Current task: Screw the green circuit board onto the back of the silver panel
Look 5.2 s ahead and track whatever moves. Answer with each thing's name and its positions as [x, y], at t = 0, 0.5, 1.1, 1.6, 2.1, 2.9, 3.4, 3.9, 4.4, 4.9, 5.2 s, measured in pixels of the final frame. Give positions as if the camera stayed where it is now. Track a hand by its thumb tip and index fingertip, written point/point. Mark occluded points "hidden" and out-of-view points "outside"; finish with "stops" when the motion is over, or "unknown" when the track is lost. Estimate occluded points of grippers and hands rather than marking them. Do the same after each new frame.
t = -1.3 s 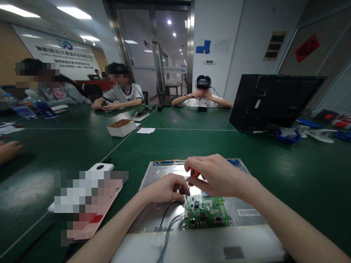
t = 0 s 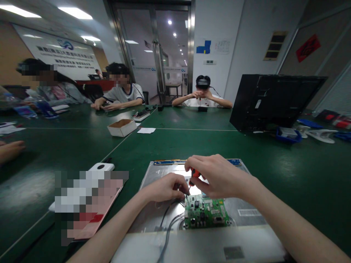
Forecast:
right hand: [194, 179]/[188, 174] [193, 183]/[188, 175] [191, 183]/[192, 177] [190, 181]/[190, 174] [192, 179]/[190, 173] [189, 184]/[192, 176] [192, 178]/[189, 172] [193, 180]/[189, 175] [197, 184]/[189, 178] [193, 182]/[189, 176] [197, 183]/[189, 178]

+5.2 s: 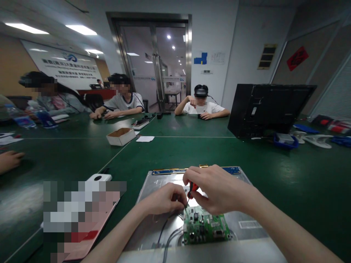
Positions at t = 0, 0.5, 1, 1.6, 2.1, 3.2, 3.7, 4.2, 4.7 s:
right hand: [196, 194]/[187, 188] [190, 192]/[188, 186] [196, 195]/[189, 190] [191, 195]/[190, 189] [190, 193]/[190, 188] [185, 189]/[187, 184] [186, 195]/[189, 190] [192, 193]/[187, 186] [188, 190]/[189, 187]

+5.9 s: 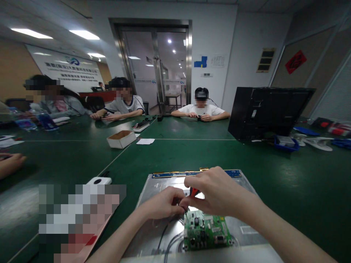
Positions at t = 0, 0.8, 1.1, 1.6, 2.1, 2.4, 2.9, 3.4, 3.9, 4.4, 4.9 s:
left hand: [181, 214]/[183, 213] [182, 214]/[186, 211] [182, 214]/[184, 213] [181, 214]/[185, 214] [181, 214]/[185, 213] [181, 214]/[185, 213] [183, 212]/[184, 213] [185, 208]/[183, 212] [185, 207]/[184, 211] [185, 211]/[183, 210] [181, 214]/[184, 212]
right hand: [185, 201]/[194, 195] [187, 195]/[189, 192] [190, 199]/[189, 191] [193, 194]/[190, 191] [193, 195]/[187, 188] [188, 196]/[188, 189] [191, 196]/[185, 186] [185, 200]/[190, 193] [189, 195]/[189, 192] [185, 199]/[190, 194] [187, 198]/[189, 192]

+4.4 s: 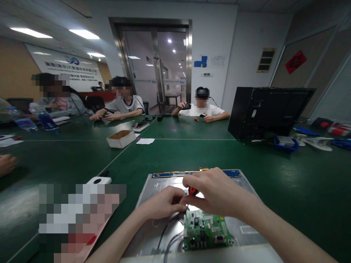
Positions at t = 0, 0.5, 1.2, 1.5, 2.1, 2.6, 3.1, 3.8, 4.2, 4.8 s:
right hand: [185, 198]/[190, 194] [187, 198]/[189, 191] [186, 196]/[192, 194] [194, 200]/[188, 195] [195, 197]/[192, 192] [193, 196]/[189, 190] [192, 195]/[188, 188] [191, 201]/[190, 193] [193, 198]/[188, 190] [191, 197]/[187, 189]

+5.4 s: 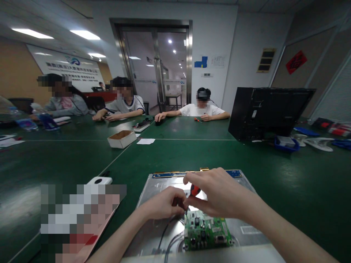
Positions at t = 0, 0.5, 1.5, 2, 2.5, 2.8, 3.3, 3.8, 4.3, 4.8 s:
right hand: [189, 201]/[189, 190] [194, 199]/[192, 192] [192, 200]/[190, 191] [192, 198]/[192, 192] [188, 198]/[188, 188] [192, 196]/[188, 186] [190, 195]/[190, 189] [187, 196]/[189, 188] [189, 193]/[188, 186] [188, 195]/[188, 188]

